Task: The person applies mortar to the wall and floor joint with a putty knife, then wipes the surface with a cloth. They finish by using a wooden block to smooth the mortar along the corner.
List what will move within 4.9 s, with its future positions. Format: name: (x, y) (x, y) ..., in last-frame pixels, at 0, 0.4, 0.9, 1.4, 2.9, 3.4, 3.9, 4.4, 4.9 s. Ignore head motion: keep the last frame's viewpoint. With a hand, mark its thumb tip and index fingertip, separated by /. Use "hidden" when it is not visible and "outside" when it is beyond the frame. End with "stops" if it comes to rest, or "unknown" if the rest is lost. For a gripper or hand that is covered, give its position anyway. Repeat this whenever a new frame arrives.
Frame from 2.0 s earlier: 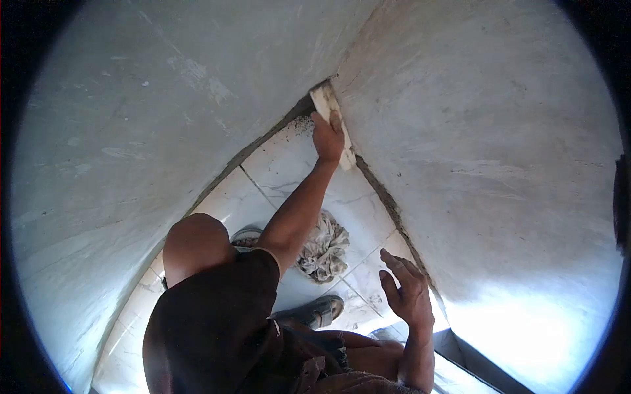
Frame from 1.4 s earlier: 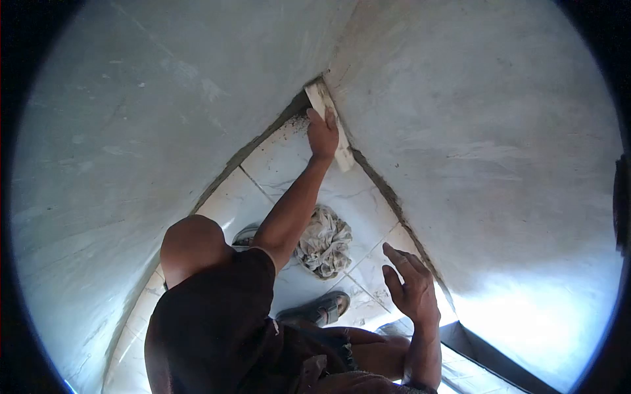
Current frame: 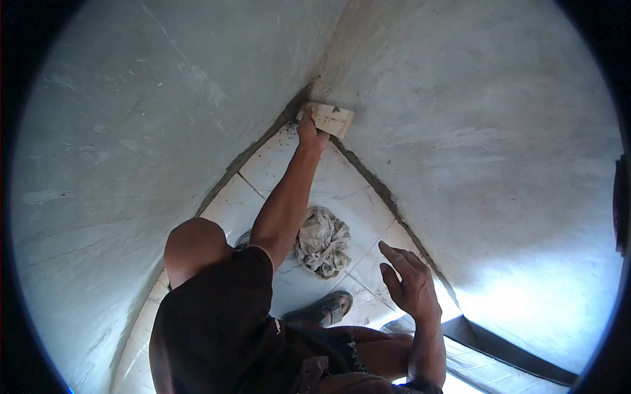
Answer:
wooden plastering float: (326, 118) (329, 125) (339, 111) (352, 123) (325, 125) (345, 130) (350, 129) (348, 121) (341, 126)
left hand: (309, 105)/(319, 101) (308, 105)/(320, 98) (316, 100)/(322, 98) (322, 101)/(323, 97) (304, 114)/(304, 111) (316, 108)/(316, 105) (322, 112)/(321, 106) (319, 102)/(323, 100) (318, 112)/(317, 109)
right hand: (386, 265)/(386, 243) (385, 263)/(383, 241) (384, 260)/(382, 240) (384, 255)/(382, 235) (377, 253)/(373, 232) (378, 251)/(375, 229) stops

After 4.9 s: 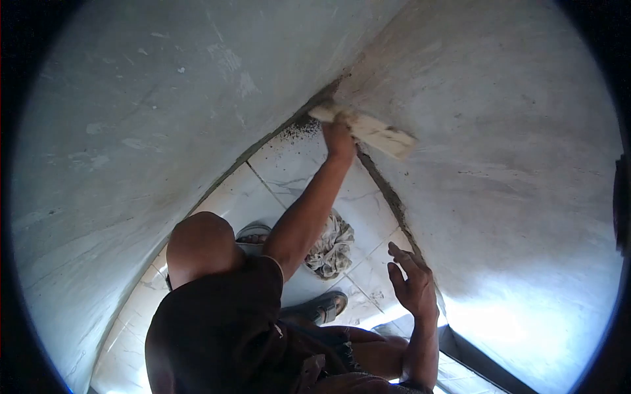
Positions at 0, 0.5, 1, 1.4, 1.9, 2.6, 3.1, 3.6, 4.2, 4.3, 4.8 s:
wooden plastering float: (363, 129) (359, 132) (365, 120) (347, 160) (357, 153) (402, 226) (389, 201) (390, 207) (392, 216) (391, 216) (382, 199)
left hand: (342, 111)/(340, 108) (341, 112)/(342, 108) (348, 104)/(350, 104) (333, 137)/(335, 136) (346, 133)/(342, 132) (384, 202)/(384, 197) (381, 186)/(380, 182) (389, 197)/(383, 193) (384, 200)/(378, 197) (387, 201)/(383, 200) (372, 181)/(368, 180)
right hand: (392, 265)/(393, 243) (390, 262)/(390, 244) (390, 267)/(390, 248) (391, 264)/(390, 245) (394, 265)/(395, 245) (411, 291)/(416, 271) (412, 291)/(415, 273) (409, 294)/(414, 274) (405, 290)/(409, 269) stops

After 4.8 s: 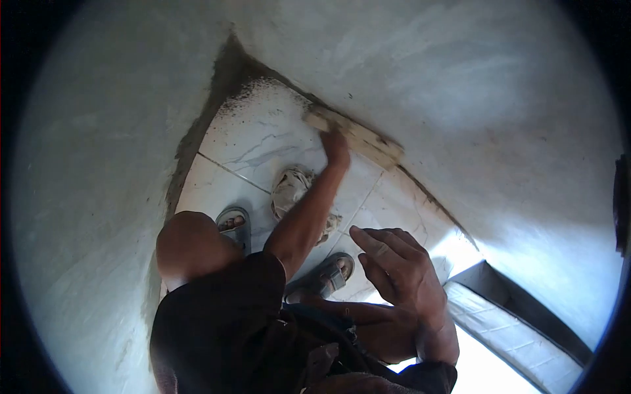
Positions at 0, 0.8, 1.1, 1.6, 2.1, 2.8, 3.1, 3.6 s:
wooden plastering float: (354, 136) (321, 116) (318, 114) (337, 121) (324, 99) (392, 165) (353, 160) (335, 113)
left hand: (333, 120)/(332, 120) (304, 93)/(294, 97) (305, 96)/(296, 100) (316, 105)/(310, 109) (295, 85)/(297, 80) (371, 146)/(372, 149) (335, 143)/(342, 142) (281, 112)/(296, 114)
right hand: (366, 256)/(358, 229) (332, 245)/(317, 217) (328, 247)/(311, 220) (337, 250)/(322, 223) (341, 252)/(328, 224) (382, 241)/(382, 211) (378, 200)/(372, 168) (347, 134)/(345, 121)

